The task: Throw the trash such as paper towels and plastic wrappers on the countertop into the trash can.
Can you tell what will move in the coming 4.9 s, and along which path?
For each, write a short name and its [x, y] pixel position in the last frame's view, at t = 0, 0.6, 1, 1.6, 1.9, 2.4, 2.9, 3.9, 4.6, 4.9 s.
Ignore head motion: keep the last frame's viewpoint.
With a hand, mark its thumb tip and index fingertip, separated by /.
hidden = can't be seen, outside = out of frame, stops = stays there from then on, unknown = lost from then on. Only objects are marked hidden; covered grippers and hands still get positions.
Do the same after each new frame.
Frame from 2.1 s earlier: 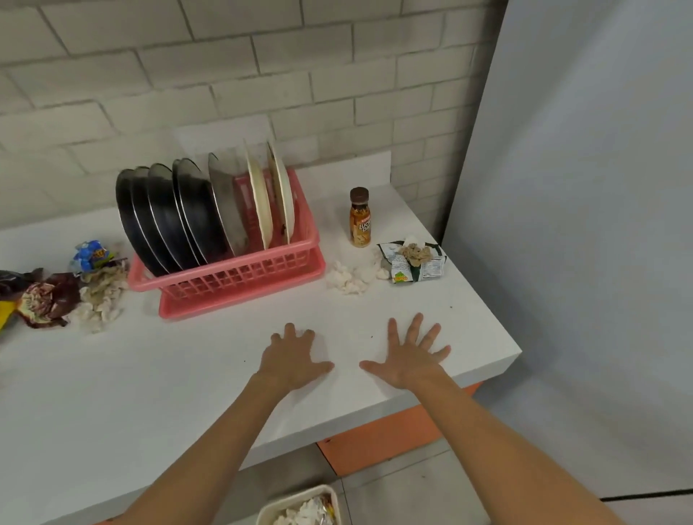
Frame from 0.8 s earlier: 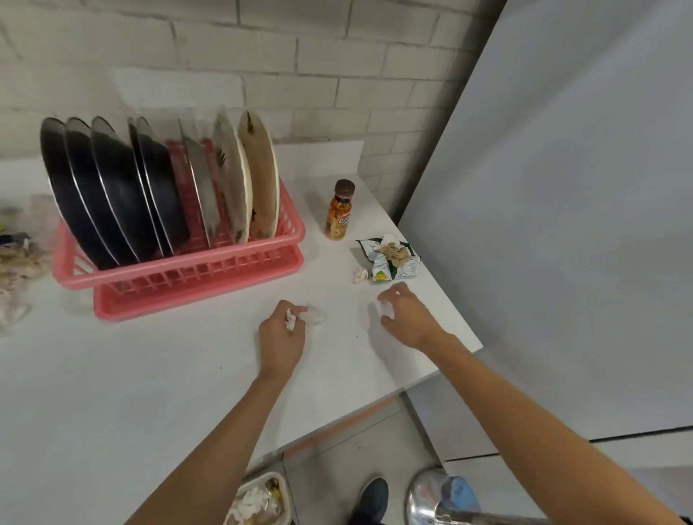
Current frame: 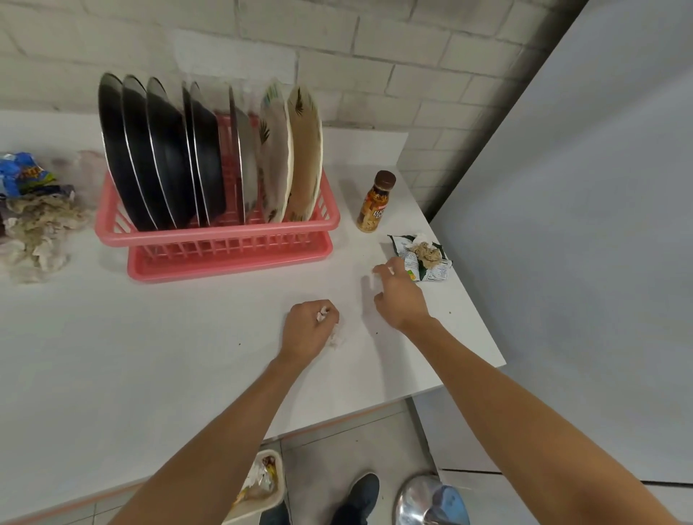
large crumpled white tissue: [326, 318] [331, 322] [323, 366] outside outside outside outside [225, 500] hidden hidden
small white tissue wad: [389, 271] [367, 331] [373, 382] outside outside outside outside [265, 500] hidden hidden
left hand: [333, 316]/[338, 327] [324, 330]/[335, 327] [313, 375]/[332, 374] outside outside outside outside [223, 507]/[231, 508] outside/[222, 504] outside
right hand: [385, 295]/[378, 270] [363, 335]/[364, 328] [367, 395]/[366, 386] outside outside outside outside [266, 504]/[262, 499] outside/[263, 495] outside/[274, 523]

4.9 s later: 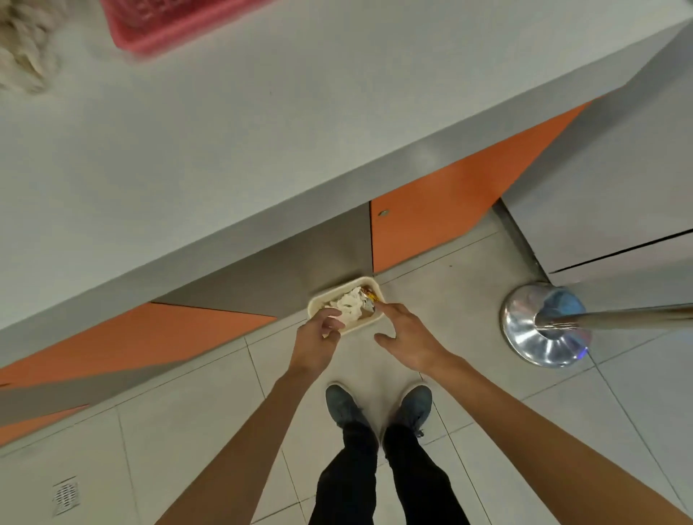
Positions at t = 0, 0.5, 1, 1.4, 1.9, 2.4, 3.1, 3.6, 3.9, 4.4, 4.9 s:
left hand: [331, 334]/[342, 318] [403, 181]/[411, 143] [400, 68]/[409, 16] [411, 34]/[413, 19] [400, 4]/outside outside outside outside outside outside outside
right hand: [375, 332]/[376, 300] [476, 231]/[463, 192] [576, 22]/[562, 1] outside outside outside outside outside outside outside outside

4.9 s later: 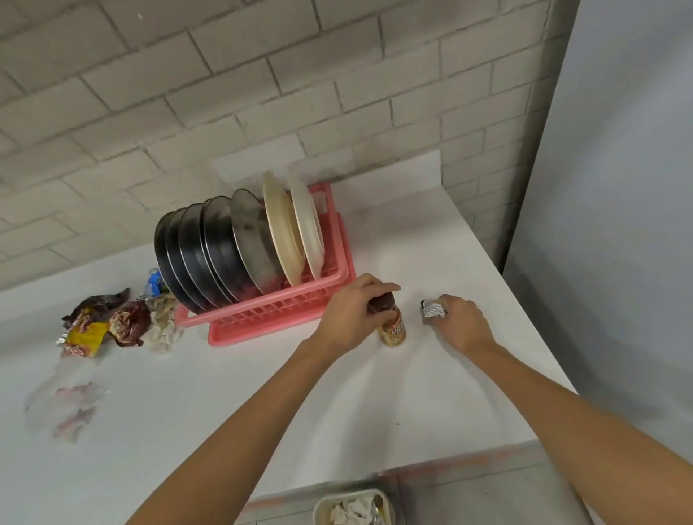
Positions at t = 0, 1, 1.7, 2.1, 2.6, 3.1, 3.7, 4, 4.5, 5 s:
white and green snack wrapper with brown paper scrap: [434, 310] outside outside outside outside outside outside stops
small orange bottle with brown cap: [389, 320] outside outside outside outside outside outside outside outside outside
left hand: [394, 314]/[398, 288] outside outside outside outside outside outside outside outside outside
right hand: [428, 319]/[435, 316] outside outside outside outside outside outside/[349, 524] outside/[354, 509] outside outside

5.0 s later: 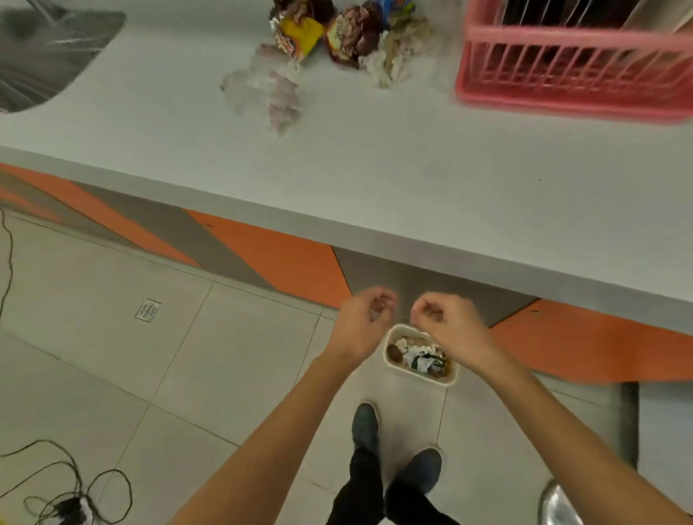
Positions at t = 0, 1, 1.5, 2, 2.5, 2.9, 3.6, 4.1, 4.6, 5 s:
small clear plastic wrapper with pink print: [283, 103] [283, 103] [281, 84] [319, 136] [316, 133] [340, 147] hidden hidden [355, 120] [381, 119]
larger clear plastic wrapper with pink edge: [245, 87] [245, 87] [245, 87] [245, 87] [245, 87] [245, 87] [299, 131] [291, 140] [349, 112] [375, 110]
left hand: [388, 306]/[398, 300] [279, 179]/[285, 154] [277, 113]/[288, 88] [301, 134]/[311, 120] [306, 116]/[313, 99] [303, 112]/[320, 111] [273, 132]/[298, 107] [282, 85]/[265, 113] [328, 95]/[337, 75] [346, 101]/[361, 83]
right hand: [414, 316]/[410, 322] [332, 158]/[343, 135] [333, 159]/[345, 137] [310, 151]/[339, 109] [299, 82]/[295, 94] [344, 111]/[336, 122] [333, 134]/[342, 142] [335, 147]/[324, 147] [343, 104]/[329, 105] [352, 102]/[338, 101]

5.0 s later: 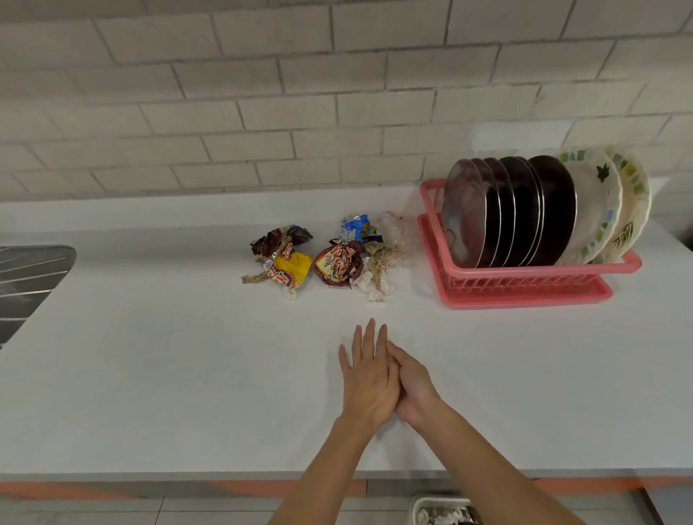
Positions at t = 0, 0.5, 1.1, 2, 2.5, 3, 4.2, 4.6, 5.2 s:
small clear plastic wrapper with pink print: [406, 347] [424, 334] [427, 329] [431, 330] [420, 360] [445, 406] outside [486, 523] [473, 522]
larger clear plastic wrapper with pink edge: [406, 346] [427, 327] [434, 315] [434, 323] [422, 358] [456, 415] outside outside outside
dark red-brown snack wrapper: [338, 263] [338, 263] [348, 269] [365, 342] [369, 334] [396, 383] outside [458, 522] outside
left hand: [388, 354]/[381, 322] [354, 315]/[354, 290] [353, 278]/[346, 255] [371, 352]/[370, 339] [372, 350]/[371, 338] [399, 392]/[410, 375] outside/[470, 515] outside/[466, 517] outside/[463, 517]
right hand: [385, 346]/[368, 344] [404, 331]/[418, 352] [414, 330]/[409, 334] [419, 325]/[433, 340] [426, 346]/[420, 354] [427, 393]/[430, 411] outside [477, 516]/outside [470, 512]/[471, 521]

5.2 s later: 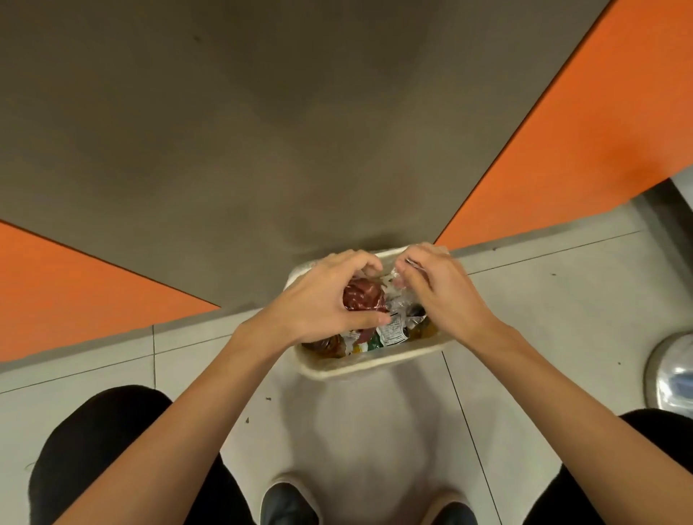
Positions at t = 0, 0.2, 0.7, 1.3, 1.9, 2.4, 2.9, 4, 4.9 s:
small clear plastic wrapper with pink print: [405, 277] [419, 264] [404, 266] [401, 278] [402, 302] [391, 294] [381, 287] [378, 287] [378, 300]
larger clear plastic wrapper with pink edge: [405, 277] [419, 264] [404, 266] [401, 278] [402, 302] [391, 294] [381, 287] [378, 287] [378, 300]
dark red-brown snack wrapper: [363, 296] [359, 296] [346, 324] [346, 324] [346, 324] [346, 324] [342, 315] [338, 307] [340, 309]
left hand: [393, 318]/[383, 273] [393, 303]/[386, 279] [403, 259]/[391, 237] [402, 278]/[403, 258] [350, 295]/[354, 278] [314, 290]/[316, 271] [319, 372]/[323, 272] [338, 376]/[335, 270] [339, 377]/[338, 273]
right hand: [400, 261]/[401, 278] [418, 231]/[416, 255] [408, 220]/[385, 252] [394, 234]/[377, 249] [403, 306]/[397, 284] [359, 314]/[347, 295] [353, 329]/[346, 317] [345, 325]/[349, 304] [464, 301]/[458, 298]

